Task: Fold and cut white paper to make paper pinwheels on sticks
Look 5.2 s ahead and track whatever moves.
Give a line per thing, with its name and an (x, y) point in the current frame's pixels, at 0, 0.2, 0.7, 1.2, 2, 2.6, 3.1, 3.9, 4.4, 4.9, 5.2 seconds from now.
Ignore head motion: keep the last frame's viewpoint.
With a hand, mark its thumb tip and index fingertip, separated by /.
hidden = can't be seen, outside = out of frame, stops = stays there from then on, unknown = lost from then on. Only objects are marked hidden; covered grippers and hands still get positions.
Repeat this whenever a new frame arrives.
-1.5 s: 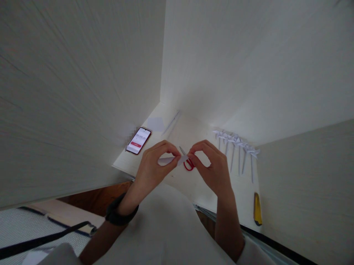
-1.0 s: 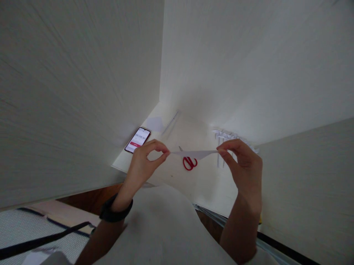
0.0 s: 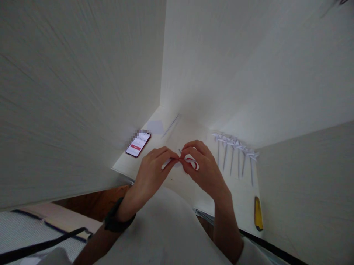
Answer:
white paper square: (178, 162) (174, 161) (163, 145) (163, 137) (175, 145) (168, 152) (169, 155) (172, 160) (168, 156) (172, 155) (173, 160)
left hand: (177, 159)/(178, 161) (169, 156)/(171, 160) (157, 142)/(155, 142) (163, 146)/(159, 130) (168, 145)/(172, 138) (169, 150)/(168, 148) (169, 150)/(169, 150) (172, 157)/(171, 155) (164, 148)/(161, 142) (170, 149)/(169, 145) (174, 155)/(172, 151)
right hand: (183, 159)/(181, 160) (183, 158)/(181, 160) (183, 151)/(182, 146) (171, 147)/(172, 151) (174, 154)/(181, 161) (180, 151)/(181, 153) (177, 154)/(177, 151) (182, 151)/(181, 151) (181, 152)/(185, 161) (177, 163)/(176, 162) (173, 167)/(171, 167)

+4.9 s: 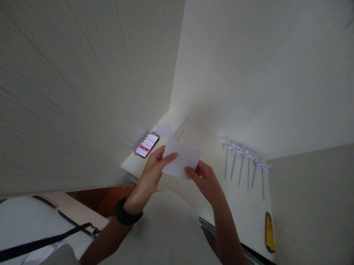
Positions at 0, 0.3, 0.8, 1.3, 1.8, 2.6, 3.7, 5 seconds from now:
white paper square: (180, 159) (182, 164) (180, 175) (155, 184) (154, 187) (174, 160) (202, 145) (234, 132)
red-handled scissors: (196, 172) (196, 172) (196, 172) (196, 172) (196, 172) (196, 172) (203, 168) hidden
left hand: (179, 153)/(179, 149) (183, 159)/(181, 155) (180, 174)/(177, 164) (150, 186)/(148, 170) (152, 188)/(150, 167) (182, 160)/(172, 151) (211, 143)/(195, 132) (245, 131)/(227, 121)
right hand: (185, 168)/(184, 167) (181, 171)/(179, 171) (182, 171)/(181, 169) (162, 180)/(164, 177) (162, 186)/(167, 191) (195, 170)/(197, 167) (197, 168)/(198, 167) (256, 251)/(213, 229)

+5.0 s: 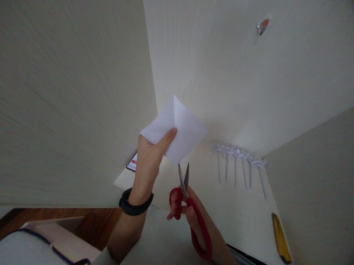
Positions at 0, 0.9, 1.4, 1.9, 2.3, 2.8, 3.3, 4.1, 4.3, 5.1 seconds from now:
red-handled scissors: (186, 200) (184, 183) (184, 181) (183, 181) (183, 181) (181, 181) stops
right hand: (190, 207)/(175, 207) (180, 188)/(173, 195) (181, 184)/(173, 194) (178, 184)/(173, 195) (177, 185)/(173, 194) stops

